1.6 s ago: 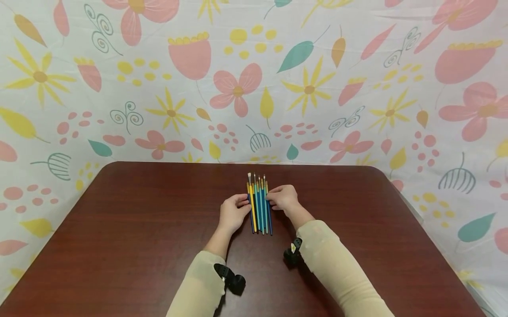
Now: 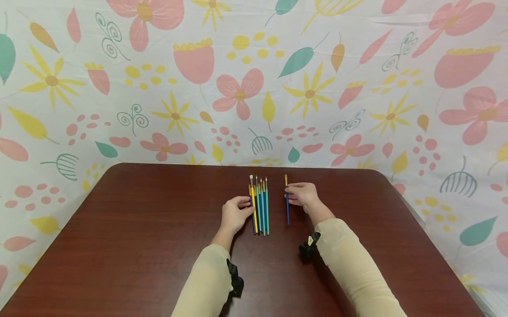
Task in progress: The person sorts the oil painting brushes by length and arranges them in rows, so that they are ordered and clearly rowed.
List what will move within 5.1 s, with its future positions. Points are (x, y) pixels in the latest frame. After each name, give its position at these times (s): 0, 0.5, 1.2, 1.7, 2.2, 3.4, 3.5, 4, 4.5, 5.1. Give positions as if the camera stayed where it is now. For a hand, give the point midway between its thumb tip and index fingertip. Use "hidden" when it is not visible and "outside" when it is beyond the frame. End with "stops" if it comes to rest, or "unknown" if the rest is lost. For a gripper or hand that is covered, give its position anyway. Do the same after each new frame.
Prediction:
short blue paintbrush: (287, 200) (296, 193) (305, 187) (308, 186) (308, 185) hidden hidden (311, 183) stops
right hand: (296, 187) (305, 181) (315, 176) (317, 175) (316, 175) (299, 178) (295, 180) (281, 188) (279, 187) (272, 187)

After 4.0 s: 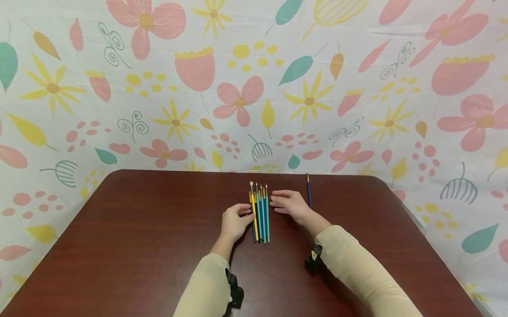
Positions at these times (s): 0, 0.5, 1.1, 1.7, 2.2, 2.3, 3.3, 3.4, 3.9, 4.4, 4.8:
long mint-green paintbrush: (268, 215) (268, 215) (269, 214) (269, 214) (271, 212) (271, 212) (290, 219) (292, 220) (303, 222) (311, 226) (319, 236)
right hand: (281, 195) (279, 194) (271, 193) (270, 194) (273, 190) (274, 190) (294, 195) (297, 195) (308, 197) (320, 199) (324, 206)

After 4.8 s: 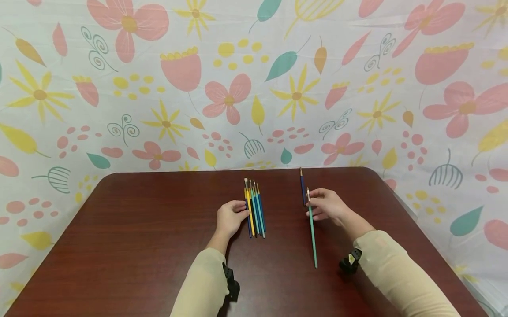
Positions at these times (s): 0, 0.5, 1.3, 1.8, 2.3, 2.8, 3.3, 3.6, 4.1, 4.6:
long mint-green paintbrush: (312, 228) (313, 234) (316, 239) (312, 241) (312, 241) (310, 236) stops
right hand: (317, 198) (316, 202) (316, 209) (315, 211) (315, 211) (312, 202) (295, 196) (286, 194) (273, 186) (267, 184)

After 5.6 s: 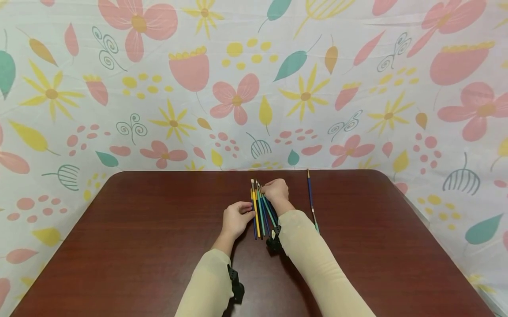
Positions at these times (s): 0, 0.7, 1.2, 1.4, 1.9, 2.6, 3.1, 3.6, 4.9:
short blue paintbrush: (269, 210) (271, 209) (276, 213) (279, 213) (283, 214) (299, 213) (317, 207) (333, 208) (322, 196)
right hand: (272, 188) (275, 183) (282, 183) (286, 184) (292, 184) (308, 182) (323, 178) (331, 180) (323, 174)

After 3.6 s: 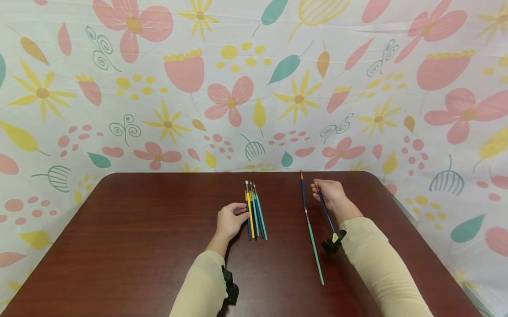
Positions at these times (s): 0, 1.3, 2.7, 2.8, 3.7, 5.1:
short blue paintbrush: (325, 208) (314, 194) (304, 187) (304, 187) (304, 189) (302, 185)
right hand: (323, 181) (316, 176) (314, 173) (315, 173) (315, 177) (287, 185)

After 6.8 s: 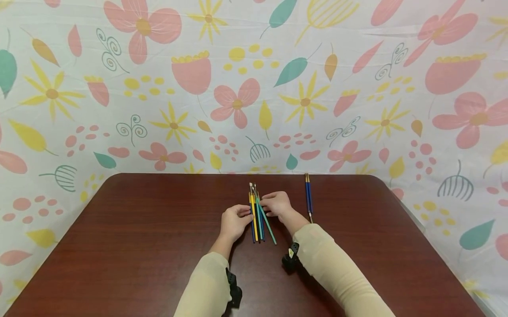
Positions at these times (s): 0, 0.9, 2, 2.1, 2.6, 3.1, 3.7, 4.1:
long mint-green paintbrush: (265, 216) (266, 217) (284, 213) (288, 213) (304, 215) (321, 219) (326, 232) (326, 240)
right hand: (268, 199) (268, 201) (291, 193) (294, 193) (310, 192) (323, 195) (331, 208) (329, 216)

